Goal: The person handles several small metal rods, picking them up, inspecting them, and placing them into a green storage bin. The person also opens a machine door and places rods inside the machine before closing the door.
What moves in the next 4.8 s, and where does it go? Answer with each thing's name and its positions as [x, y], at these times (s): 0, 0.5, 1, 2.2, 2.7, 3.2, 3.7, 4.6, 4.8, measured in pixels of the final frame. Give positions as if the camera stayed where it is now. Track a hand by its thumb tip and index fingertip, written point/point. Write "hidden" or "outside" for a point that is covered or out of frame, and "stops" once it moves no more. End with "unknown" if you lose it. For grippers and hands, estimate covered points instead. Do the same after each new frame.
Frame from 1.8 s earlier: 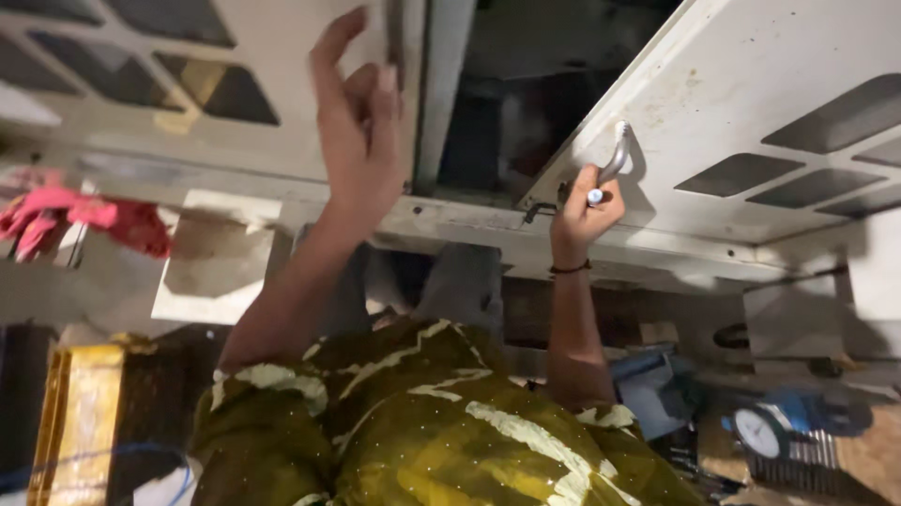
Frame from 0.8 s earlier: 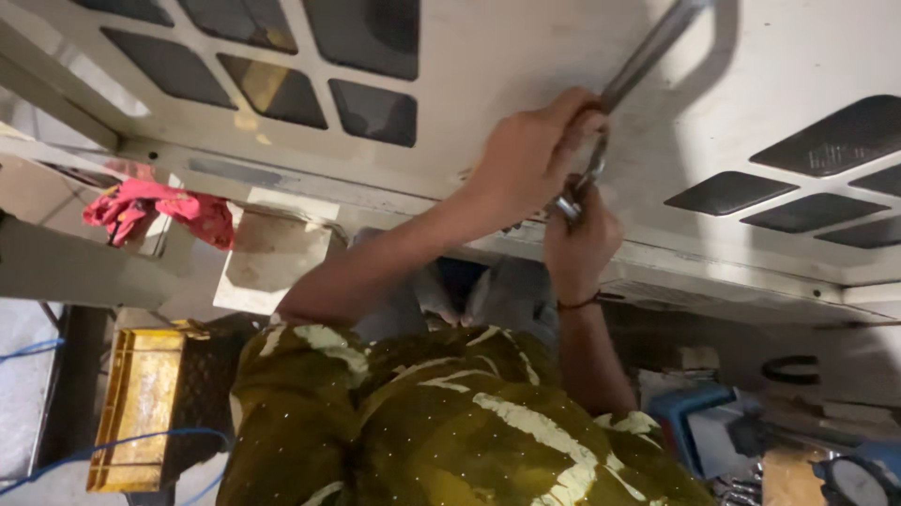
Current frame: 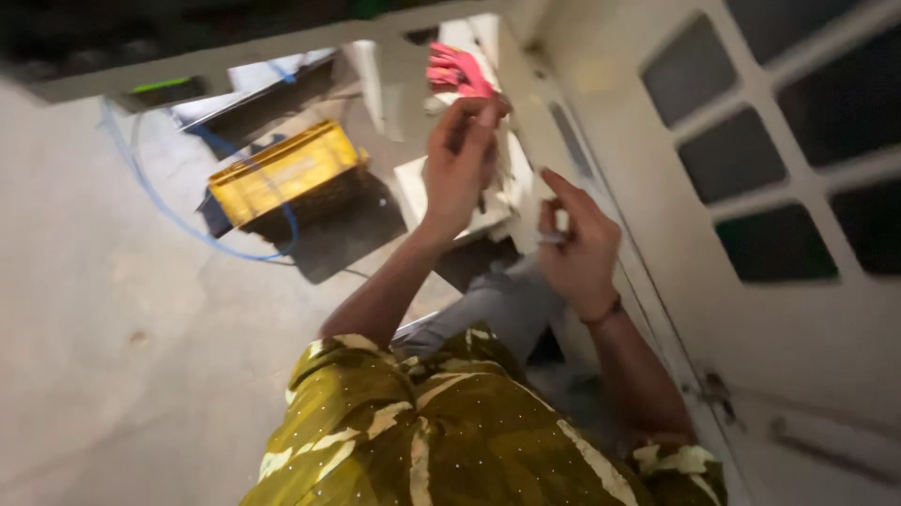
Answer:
steel rod with a polished end: [483, 176] [354, 152] [480, 198] outside outside outside outside outside outside
steel rod with a polished end: [555, 238] [412, 115] [521, 208] outside outside outside outside outside outside
left hand: [489, 117]/[502, 116] [339, 105]/[353, 107] [434, 114]/[466, 117] outside outside outside outside outside outside
right hand: [551, 219]/[551, 175] [415, 117]/[387, 32] [492, 200]/[490, 183] outside outside outside outside outside outside

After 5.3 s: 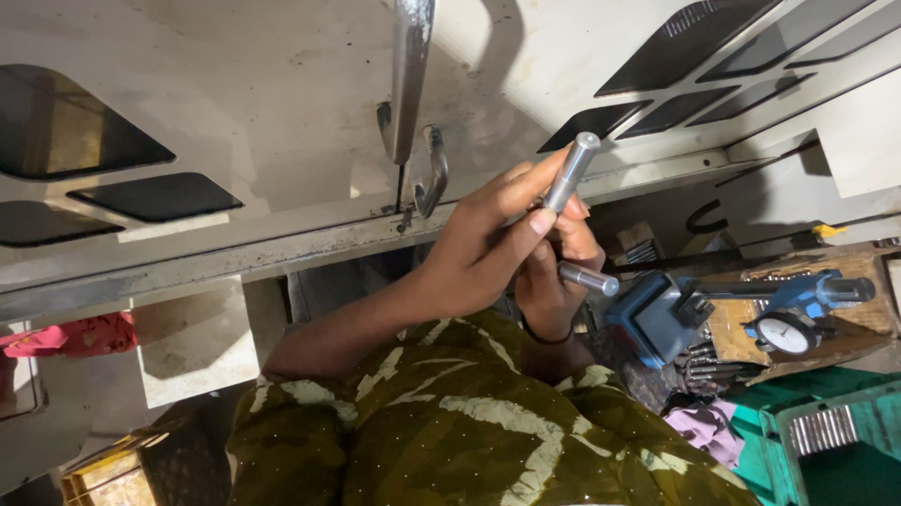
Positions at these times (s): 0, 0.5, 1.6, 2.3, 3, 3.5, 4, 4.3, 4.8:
left hand: [546, 213]/[568, 153] [547, 216]/[565, 156] [543, 216]/[566, 163] [529, 200]/[540, 182] [529, 203]/[536, 191] [532, 196]/[540, 182] [525, 199]/[534, 178] [526, 200]/[531, 186] [524, 200]/[532, 190]
right hand: [540, 242]/[526, 212] [536, 236]/[529, 204] [533, 241]/[530, 227] [539, 238]/[535, 200] [526, 228]/[544, 195] stops

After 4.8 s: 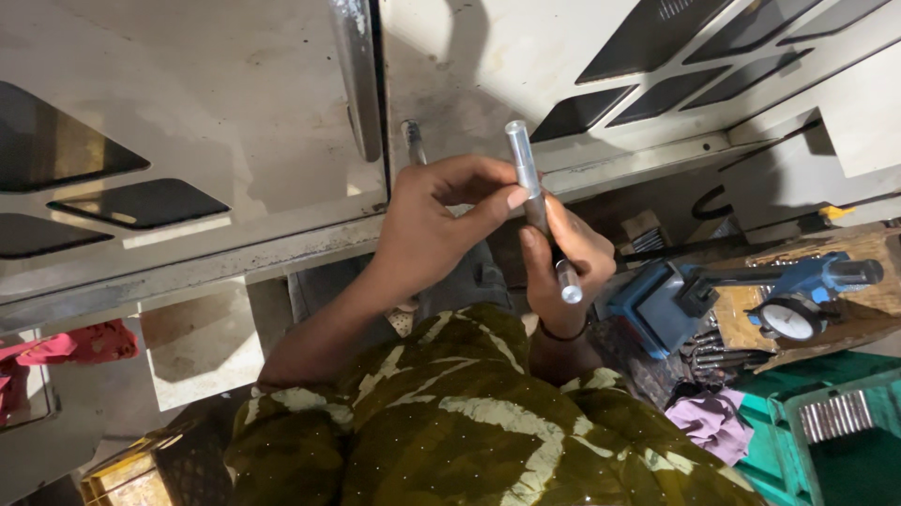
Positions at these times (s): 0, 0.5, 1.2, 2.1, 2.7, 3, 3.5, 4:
right hand: [526, 225]/[542, 192] [533, 232]/[546, 192] [526, 226]/[543, 189] [524, 221]/[540, 193] [511, 240]/[545, 202] [511, 234]/[544, 201] [511, 238]/[547, 206] [510, 231]/[533, 212]

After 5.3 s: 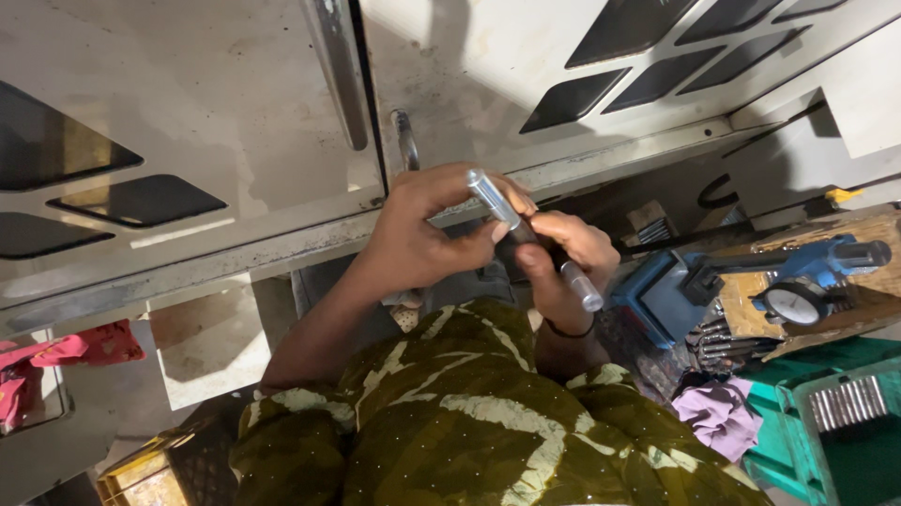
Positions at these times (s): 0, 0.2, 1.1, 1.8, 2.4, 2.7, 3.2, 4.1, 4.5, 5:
steel rod with a polished end: [517, 226] [516, 227] [524, 208] [534, 197] [530, 195] stops
steel rod with a polished end: [569, 270] [568, 273] [568, 269] [576, 259] [575, 253] [571, 255] [567, 254] [564, 261] [562, 261] [568, 254]
left hand: [500, 229]/[517, 202] [500, 229]/[519, 201] [517, 215]/[506, 201] [501, 204]/[518, 182] [515, 202]/[507, 183] [513, 200]/[514, 179] [510, 189]/[510, 177] [508, 195]/[507, 182] [507, 192]/[508, 180] [500, 192]/[509, 177]
right hand: [518, 251]/[533, 219] [513, 251]/[533, 220] [517, 228]/[546, 207] [536, 218]/[552, 204] [538, 216]/[541, 198] [529, 213]/[546, 193] [528, 212]/[546, 192] [523, 214]/[545, 194] [518, 213]/[543, 191] [527, 212]/[544, 194]

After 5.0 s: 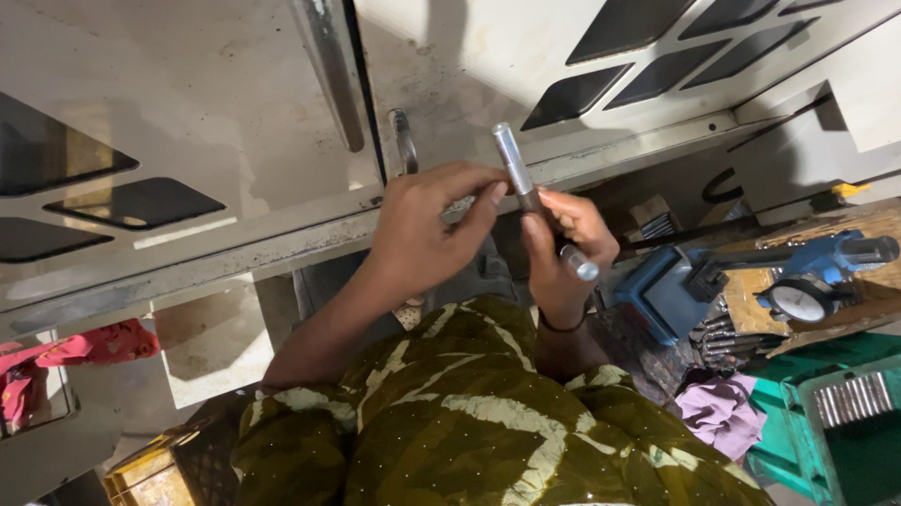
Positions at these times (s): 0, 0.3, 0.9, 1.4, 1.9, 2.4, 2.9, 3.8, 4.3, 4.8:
steel rod with a polished end: [525, 194] [522, 190] [522, 185] [530, 185] [540, 186] [503, 176] [516, 174] [602, 283] [604, 302] [596, 310]
steel rod with a polished end: [567, 253] [562, 254] [563, 251] [574, 241] [588, 233] [568, 216] [560, 196] [729, 328] [691, 302] [727, 316]
left hand: [499, 191]/[507, 177] [516, 201]/[513, 184] [501, 188]/[503, 176] [492, 191]/[502, 180] [499, 194]/[508, 147] [509, 178]/[518, 172] [509, 175]/[527, 182] [595, 246]/[611, 271] [607, 276]/[612, 291] [591, 281]/[605, 297]
right hand: [526, 211]/[543, 193] [522, 209]/[545, 191] [522, 205]/[546, 184] [543, 205]/[541, 187] [567, 200]/[535, 189] [544, 201]/[550, 183] [577, 190]/[552, 180] [725, 318]/[731, 319] [672, 315]/[679, 298] [706, 310]/[714, 304]

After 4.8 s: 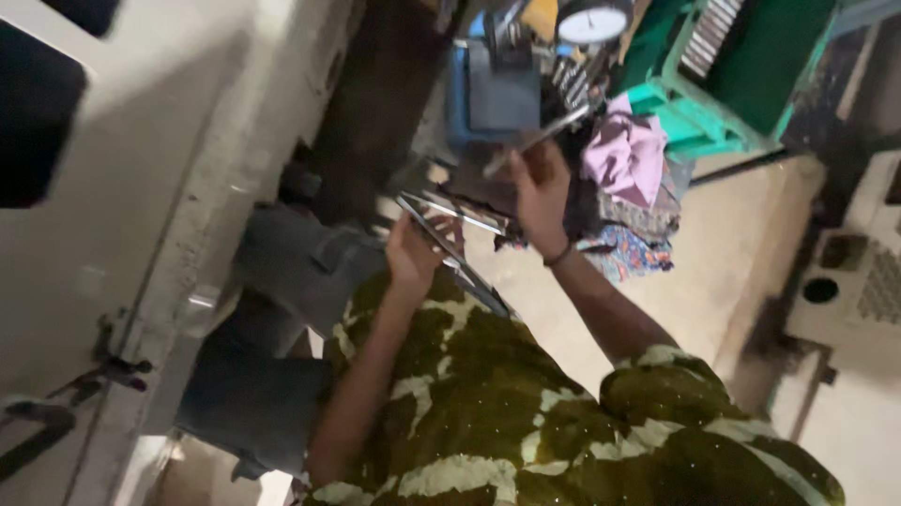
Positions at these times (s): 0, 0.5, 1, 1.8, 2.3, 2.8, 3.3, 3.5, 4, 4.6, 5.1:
steel rod with a polished end: [431, 231] [436, 199] [438, 203] [441, 204] [434, 203] [409, 189] [544, 67] [542, 56] [529, 58] stops
steel rod with a polished end: [538, 139] [556, 59] [534, 60] [525, 48] [516, 80] [443, 187] [419, 197] stops
left hand: [400, 210]/[428, 206] [409, 184]/[437, 179] [411, 185]/[438, 181] [416, 186]/[443, 182] [402, 189]/[432, 180] [370, 195]/[405, 176] [382, 186]/[412, 178] [379, 184]/[410, 181] [385, 185]/[414, 183] stops
right hand: [514, 153]/[518, 135] [532, 74]/[542, 50] [528, 68]/[533, 51] [524, 57]/[535, 28] [506, 96]/[505, 82] [431, 208]/[427, 191] [533, 73]/[541, 54] [534, 73]/[538, 54] [526, 67]/[531, 48] [520, 60]/[525, 42] [520, 58]/[527, 37]

